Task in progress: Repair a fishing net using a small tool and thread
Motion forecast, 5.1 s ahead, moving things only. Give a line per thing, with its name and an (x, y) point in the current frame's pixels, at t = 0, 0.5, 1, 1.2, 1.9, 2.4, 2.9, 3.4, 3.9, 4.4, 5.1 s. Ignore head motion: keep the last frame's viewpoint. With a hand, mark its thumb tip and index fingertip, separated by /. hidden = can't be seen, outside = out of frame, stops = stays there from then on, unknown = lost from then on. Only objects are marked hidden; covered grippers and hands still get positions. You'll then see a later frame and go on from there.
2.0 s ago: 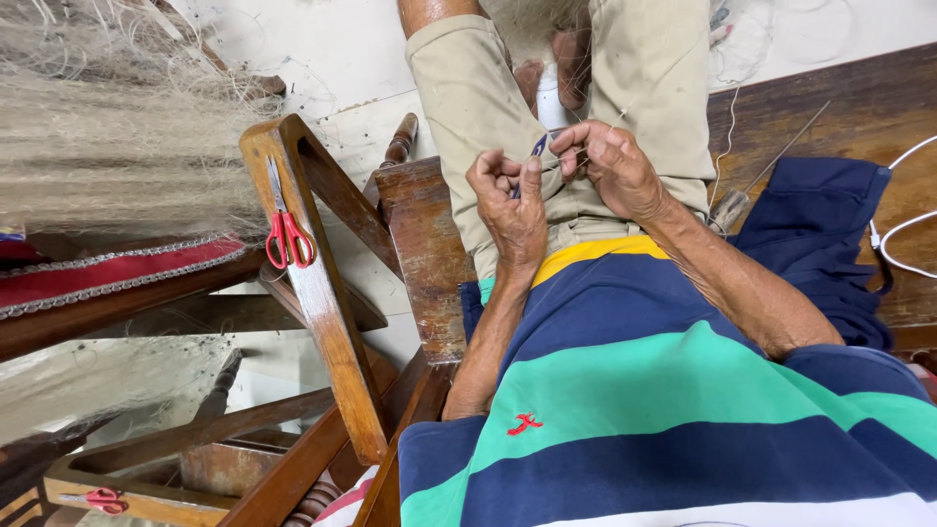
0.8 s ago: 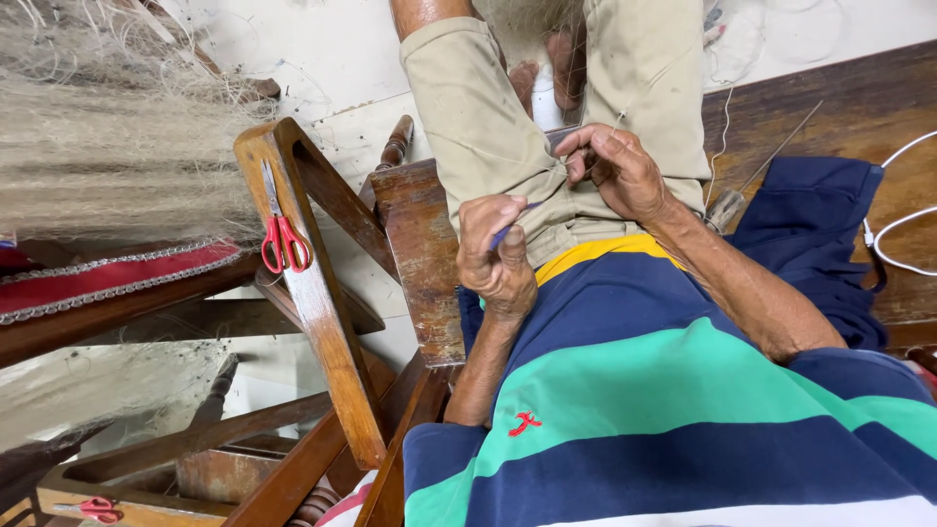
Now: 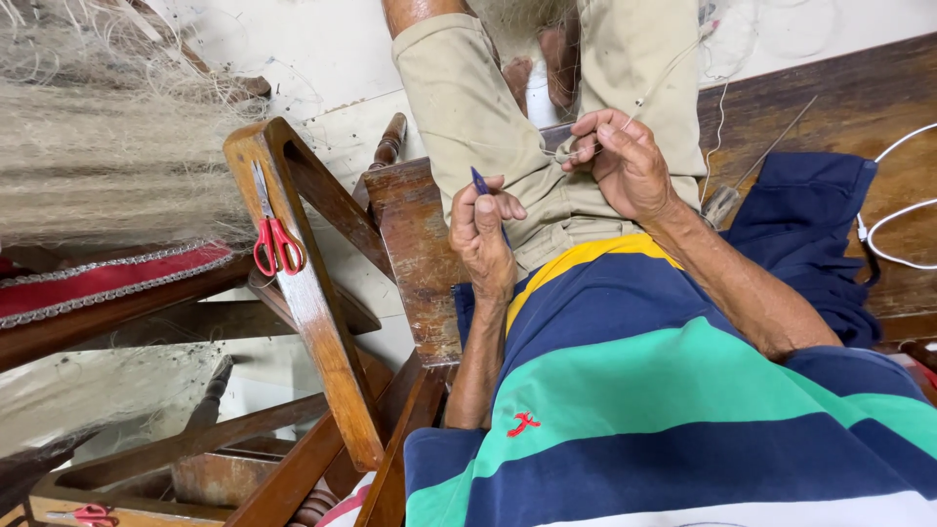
blue netting needle: (489, 202) (483, 211) (475, 217) (464, 210) (448, 196) (447, 202) (474, 211) (475, 211) (498, 197) (587, 223) (573, 188)
thin fishing net line: (574, 151) (580, 149) (586, 153) (593, 154) (618, 140) (616, 127) (598, 129) (588, 135) (595, 145) (599, 141) (602, 148)
left hand: (483, 199)/(498, 181) (478, 207)/(497, 193) (468, 207)/(486, 195) (451, 200)/(472, 186) (435, 180)/(448, 175) (427, 190)/(445, 188) (465, 198)/(481, 202) (471, 198)/(486, 203) (497, 202)/(509, 203) (589, 227)/(597, 216) (564, 202)/(574, 183)
right hand: (602, 127)/(576, 126) (604, 126)/(597, 120) (613, 116)/(594, 119) (617, 120)/(602, 116) (636, 109)/(613, 106) (612, 117)/(602, 107) (625, 91)/(593, 106) (584, 113)/(587, 117) (596, 126)/(597, 126) (603, 122)/(604, 126) (600, 133)/(603, 134)

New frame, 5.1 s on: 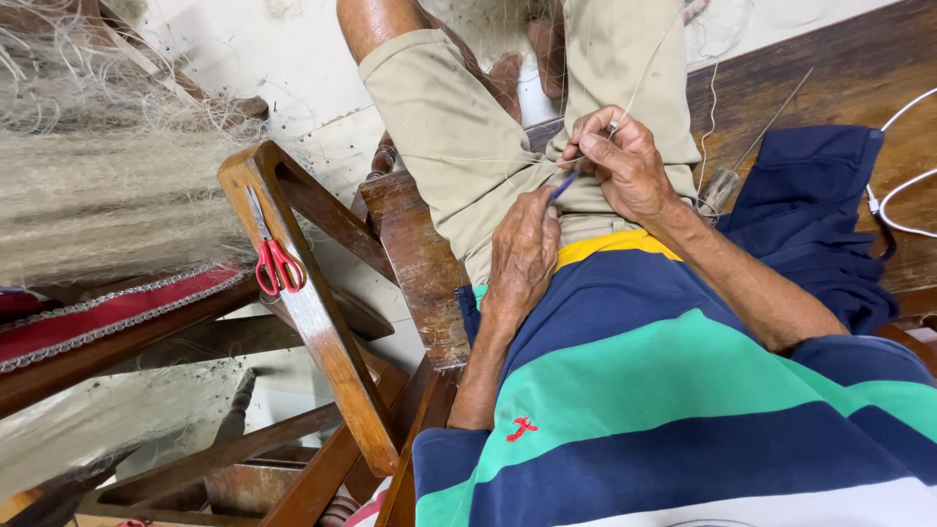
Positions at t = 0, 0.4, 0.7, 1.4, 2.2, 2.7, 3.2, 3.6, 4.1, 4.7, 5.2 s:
blue netting needle: (556, 193) (551, 196) (577, 205) (578, 216) (578, 219) (585, 226) (587, 237) (584, 236) (582, 237) (587, 239) (575, 234)
thin fishing net line: (586, 149) (587, 152) (587, 150) (560, 146) (533, 152) (540, 155) (550, 150) (549, 148) (566, 152) (551, 130) (562, 138)
left hand: (548, 209)/(557, 188) (545, 211)/(547, 188) (565, 217)/(575, 199) (565, 225)/(574, 209) (565, 229)/(572, 212) (567, 236)/(579, 218) (571, 244)/(585, 229) (565, 245)/(579, 230) (562, 244)/(575, 229) (562, 251)/(576, 233) (558, 240)/(569, 228)
right hand: (582, 135)/(585, 135) (580, 144)/(584, 142) (581, 140)/(584, 141) (561, 133)/(564, 132) (531, 152)/(529, 146) (539, 148)/(541, 151) (544, 141)/(545, 147) (542, 145)/(543, 147) (557, 137)/(557, 121) (554, 83)/(539, 109) (570, 117)/(561, 120)

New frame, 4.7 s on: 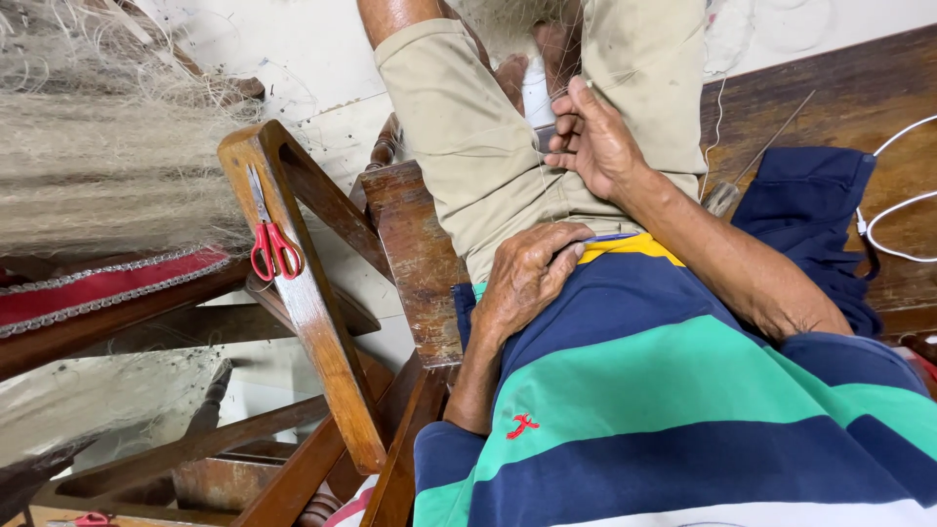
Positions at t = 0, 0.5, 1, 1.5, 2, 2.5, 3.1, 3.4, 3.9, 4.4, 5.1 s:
blue netting needle: (602, 239) (591, 233) (589, 231) (554, 208) (538, 208) (515, 201) (552, 130) (556, 122) (587, 119) (625, 116) (689, 145)
thin fishing net line: (568, 129) (577, 138) (584, 142) (587, 143) (574, 142) (576, 143) (579, 140) (579, 140) (579, 139) (572, 140) (561, 141)
left hand: (577, 249)/(592, 232) (573, 238)/(586, 226) (574, 233)/(586, 220) (541, 215)/(551, 202) (532, 215)/(538, 203) (515, 206)/(516, 192) (532, 140)/(540, 135) (540, 124)/(541, 123) (568, 127)/(575, 115) (613, 122)/(617, 103) (613, 138)/(588, 131)
right hand: (576, 82)/(557, 107) (587, 117)/(578, 120) (608, 121)/(595, 137) (599, 118)/(582, 124) (575, 116)/(570, 114) (579, 125)/(576, 126) (583, 131)/(578, 131) (581, 133)/(578, 132) (583, 132)/(580, 132) (579, 143)/(588, 142) (567, 130)/(565, 132)

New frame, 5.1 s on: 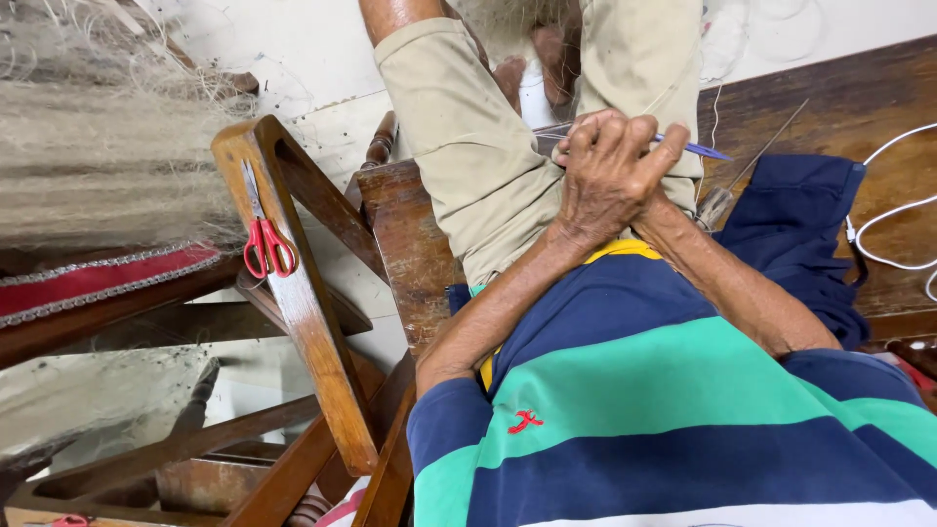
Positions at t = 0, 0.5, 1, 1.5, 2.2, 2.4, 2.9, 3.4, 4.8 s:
blue netting needle: (685, 146) (705, 168) (694, 172) (524, 114) (479, 89) (477, 72) (452, 113) (475, 173) (446, 147)
thin fishing net line: (559, 139) (567, 142) (566, 143) (577, 139) (575, 140) (576, 140) (581, 137) stops
left hand: (611, 138)/(587, 130) (688, 154)/(693, 149) (679, 164)/(691, 151) (520, 114)/(522, 101) (472, 89)/(469, 79) (485, 82)/(480, 59) (445, 122)/(447, 110) (470, 183)/(486, 151) (443, 154)/(450, 137)
right hand: (565, 129)/(564, 131) (572, 125)/(568, 131) (576, 134)/(568, 136) (576, 133)/(580, 136) (574, 139)/(579, 142) (575, 140)/(581, 143) (581, 135)/(586, 139) stops

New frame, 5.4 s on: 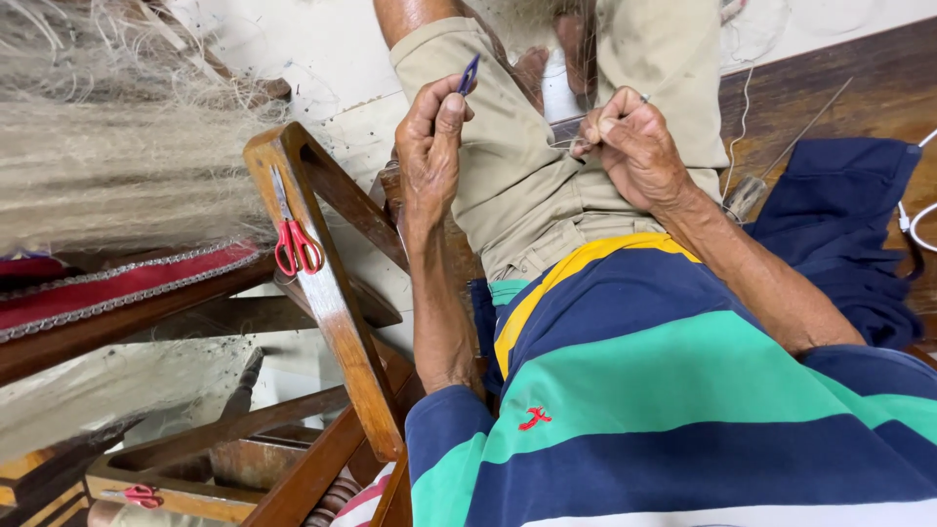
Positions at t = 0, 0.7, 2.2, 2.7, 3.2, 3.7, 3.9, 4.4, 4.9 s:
blue netting needle: (463, 85) (453, 141) (452, 134) (453, 141) (508, 105) (548, 60) (541, 53) (501, 64) (724, 172)
thin fishing net line: (597, 126) (600, 130) (602, 132) (598, 134) (597, 140) (599, 143) (596, 148) (589, 151) (582, 150)
left hand: (453, 97)/(467, 79) (446, 145)/(452, 144) (445, 140)/(446, 130) (455, 152)/(455, 140) (503, 125)/(508, 103) (541, 80)/(553, 63) (531, 76)/(545, 55) (499, 78)/(506, 62) (696, 183)/(707, 158)
right hand: (599, 124)/(610, 127) (602, 123)/(612, 125) (606, 124)/(615, 125) (600, 128)/(608, 129) (597, 135)/(606, 137) (602, 138)/(608, 142) (599, 145)/(599, 146) (592, 147)/(594, 151) (589, 142)/(592, 150)

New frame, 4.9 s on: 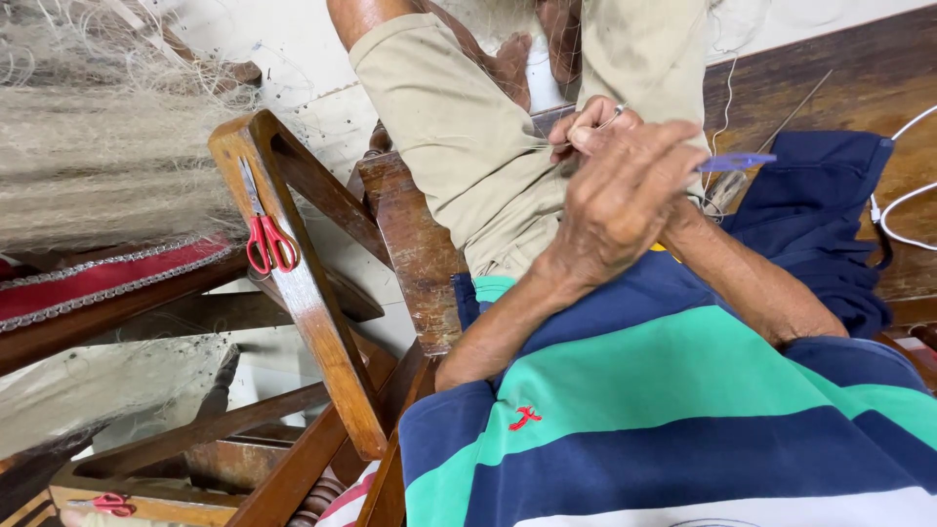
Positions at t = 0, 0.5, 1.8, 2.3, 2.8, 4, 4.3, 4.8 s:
blue netting needle: (717, 164) (648, 198) (545, 156) (541, 145) (537, 145) (545, 147) (549, 149) (585, 142)
left hand: (688, 175)/(700, 149) (629, 200)/(640, 184) (536, 168)/(542, 150) (530, 152)/(528, 156) (523, 154)/(522, 156) (533, 151)/(541, 146) (536, 152)/(547, 146) (589, 154)/(573, 120)

